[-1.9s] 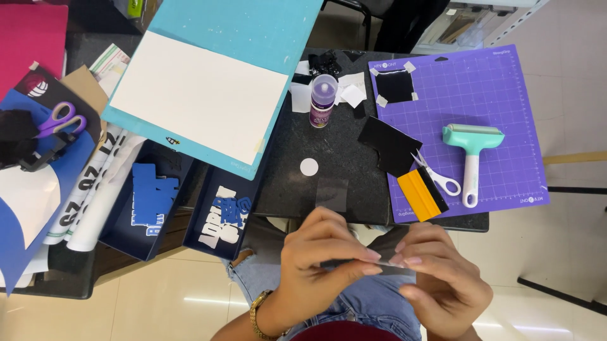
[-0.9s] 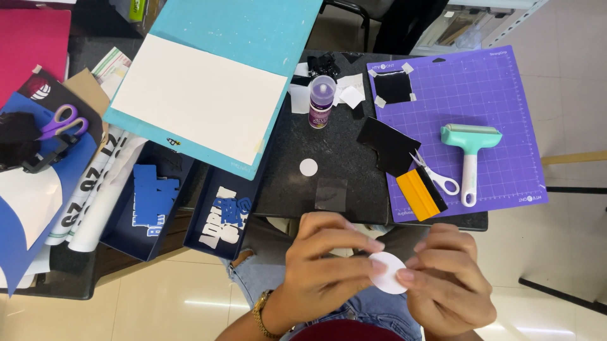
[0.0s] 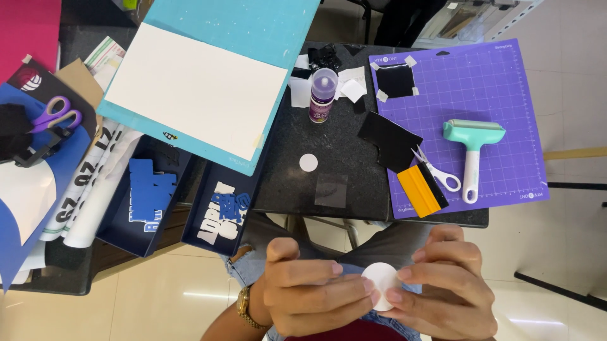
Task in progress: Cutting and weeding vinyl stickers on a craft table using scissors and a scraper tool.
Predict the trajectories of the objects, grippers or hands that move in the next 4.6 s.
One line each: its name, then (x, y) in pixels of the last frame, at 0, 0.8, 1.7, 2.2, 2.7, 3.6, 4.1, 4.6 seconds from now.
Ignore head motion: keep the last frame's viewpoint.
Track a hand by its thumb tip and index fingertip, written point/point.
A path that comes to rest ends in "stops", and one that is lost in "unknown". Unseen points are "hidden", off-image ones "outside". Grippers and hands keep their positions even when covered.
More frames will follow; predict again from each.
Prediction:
round black-and-white volleyball sticker: (381, 286) (372, 269) (256, 148) hidden hidden hidden hidden (240, 136)
teal cutting mat with white sheet: (211, 77) (211, 77) (211, 77) (211, 77) (216, 69) (206, 67) (73, 94) (5, 82)
small white paper circle: hidden hidden hidden hidden hidden hidden (228, 142) (257, 149)
left hand: (350, 296)/(374, 295) (360, 287)/(369, 282) (248, 151)/(246, 145) (251, 136)/(248, 135) (259, 152)/(251, 141) (225, 132)/(229, 123) (229, 150)/(229, 145) (69, 159)/(27, 140)
right hand: (379, 299)/(388, 296) (362, 303)/(413, 252) (399, 221)/(406, 201) (413, 205)/(415, 194) (377, 204)/(375, 198) (249, 157)/(244, 133) (217, 155)/(210, 129) (264, 162)/(265, 148)

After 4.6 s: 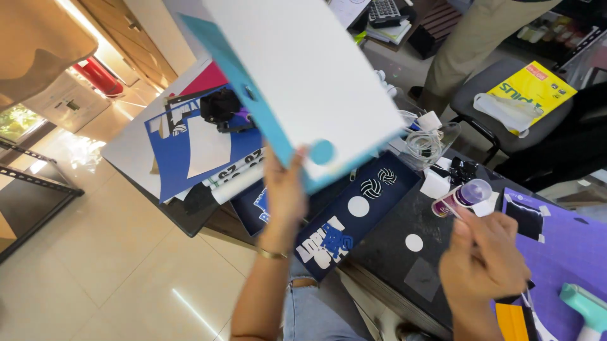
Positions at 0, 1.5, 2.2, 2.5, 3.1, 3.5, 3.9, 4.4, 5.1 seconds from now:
teal cutting mat with white sheet: (294, 90) (222, 92) stops
larger white paper circle: (358, 206) (358, 206) (356, 206) (356, 207) (356, 210) (413, 177) hidden hidden hidden
small white paper circle: (453, 210) (408, 238) stops
glossy black vinyl sheet: (501, 266) (501, 266) (501, 266) (501, 266) (501, 266) (501, 266) (501, 266) (507, 277) (584, 268)
white-handled scissors: (539, 322) (539, 322) (539, 322) (539, 322) (539, 322) (539, 322) (539, 322) (539, 325) (527, 327)
left hand: (303, 148)/(284, 125) (365, 214)/(360, 196) (356, 217)/(354, 198) (356, 219)/(354, 202) (354, 220)/(356, 203) (410, 173)/(415, 171) (451, 162)/(465, 156) (488, 268)/(514, 250) (550, 279)/(577, 262)
right hand: (458, 221)/(458, 212) (410, 234)/(407, 227) (411, 244)/(415, 234) (410, 242)/(417, 229) (448, 256)/(452, 245) (532, 281)/(538, 274) (545, 293)/(557, 289) outside outside

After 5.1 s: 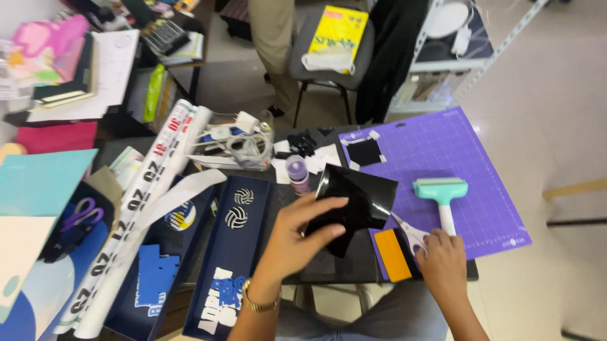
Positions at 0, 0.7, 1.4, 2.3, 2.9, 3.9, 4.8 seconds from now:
glossy black vinyl sheet: (353, 204) (329, 286) (329, 317) (311, 253) (402, 262) (420, 265) (381, 288)
black vinyl scrap: hidden hidden hidden (280, 333) (318, 231) hidden hidden
white-handled scissors: (412, 233) (412, 331) (389, 334) (376, 334) (452, 261) (475, 254) outside
left hand: (341, 227)/(345, 202) (313, 337)/(308, 275) outside/(311, 306) (297, 338)/(291, 260) (332, 230)/(327, 218) (434, 234)/(446, 215) (375, 323)/(375, 262)
right hand: (418, 245)/(425, 242) outside/(394, 298) outside/(426, 329) outside/(383, 319) (420, 266)/(436, 259) (439, 258)/(460, 252) outside

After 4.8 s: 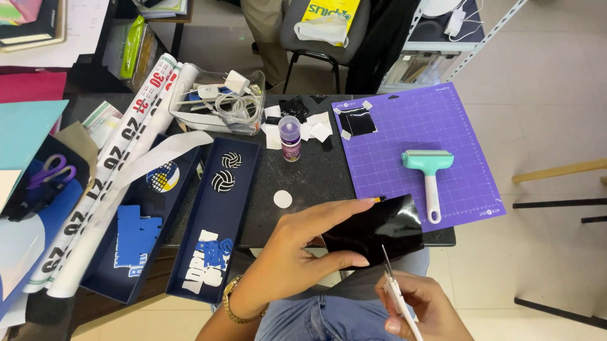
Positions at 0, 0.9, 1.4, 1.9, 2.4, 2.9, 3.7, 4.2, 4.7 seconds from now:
glossy black vinyl sheet: (375, 232) (373, 239) (374, 243) (370, 246) (369, 234) (375, 209) (412, 220) (403, 200) (392, 211)
small black vinyl rectangle: hidden hidden hidden hidden hidden (347, 209) (376, 178) (366, 161) (366, 161)
white-handled scissors: (398, 296) (397, 298) (396, 298) (391, 289) (385, 261) (368, 244) (459, 220) (459, 221) (412, 257)
left hand: (367, 263)/(371, 205) (367, 269)/(366, 209) (368, 275)/(369, 214) (368, 275)/(374, 202) (367, 253)/(340, 163) (358, 206)/(367, 207) (378, 186)/(380, 175) (400, 209)/(398, 198) (387, 219)/(384, 200)
right hand: (379, 321)/(397, 318) (386, 328)/(406, 323) (385, 327)/(402, 322) (379, 314)/(365, 297) (372, 276)/(370, 278) (354, 243)/(366, 260) (427, 220)/(445, 224) (429, 228)/(441, 209) (387, 273)/(400, 277)

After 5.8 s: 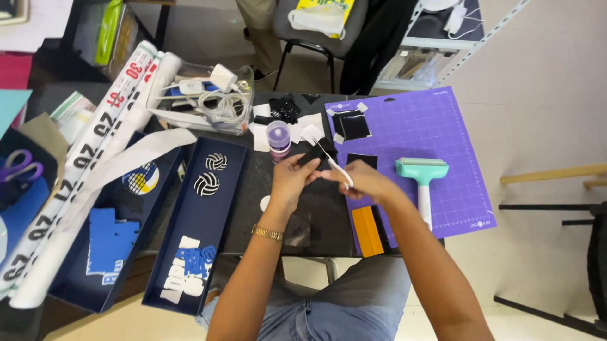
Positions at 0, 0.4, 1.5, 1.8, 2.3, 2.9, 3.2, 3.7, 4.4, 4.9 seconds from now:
glossy black vinyl sheet: (318, 154) (294, 178) (295, 233) (303, 230) stops
white-handled scissors: (335, 165) (349, 162) (385, 153) stops
orange scraper with black edge: (370, 230) (370, 230) (370, 230) (370, 230) (370, 230) (370, 230) (367, 226) (314, 225) (302, 227) (302, 231)
clear transfer tape square: (297, 229) (297, 229) (346, 237) (325, 239) (308, 233) stops
left hand: (319, 161)/(314, 156) (298, 178)/(295, 172) (296, 234)/(296, 222) (297, 242)/(303, 234) (289, 231)/(288, 233) (291, 230)/(288, 234) (292, 241)/(289, 234) (290, 254)/(294, 244) (287, 254)/(294, 247) (292, 256)/(288, 258)
right hand: (321, 176)/(344, 189) (350, 175)/(363, 168) (366, 244)/(369, 242) (338, 249)/(342, 251) (314, 233)/(324, 244) (314, 232)/(325, 241) (356, 220)/(380, 218) (314, 230)/(323, 205) (299, 233)/(302, 208) (301, 235)/(305, 210)

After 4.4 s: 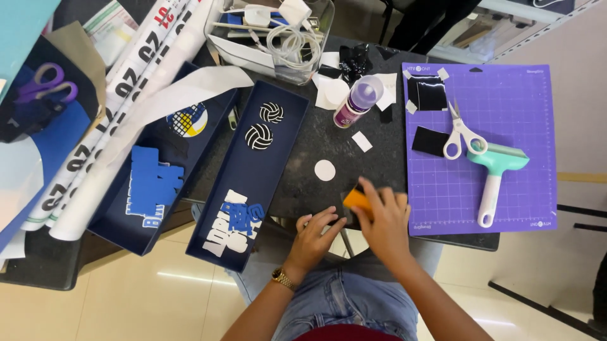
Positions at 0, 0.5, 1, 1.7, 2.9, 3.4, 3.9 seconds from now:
orange scraper with black edge: (358, 200) (357, 204) (356, 210) (358, 206) (365, 195) (440, 189) (450, 197)
left hand: (336, 225)/(345, 220) (338, 227)/(336, 229) (341, 227)/(336, 229) (339, 225)/(349, 221) (347, 227)/(349, 221) (350, 226)/(349, 222) (358, 244)/(354, 234)
right hand: (353, 206)/(361, 180) (354, 208)/(364, 183) (355, 212)/(366, 187) (356, 208)/(368, 181) (358, 203)/(371, 179) (426, 197)/(451, 172) (368, 194)/(372, 189)

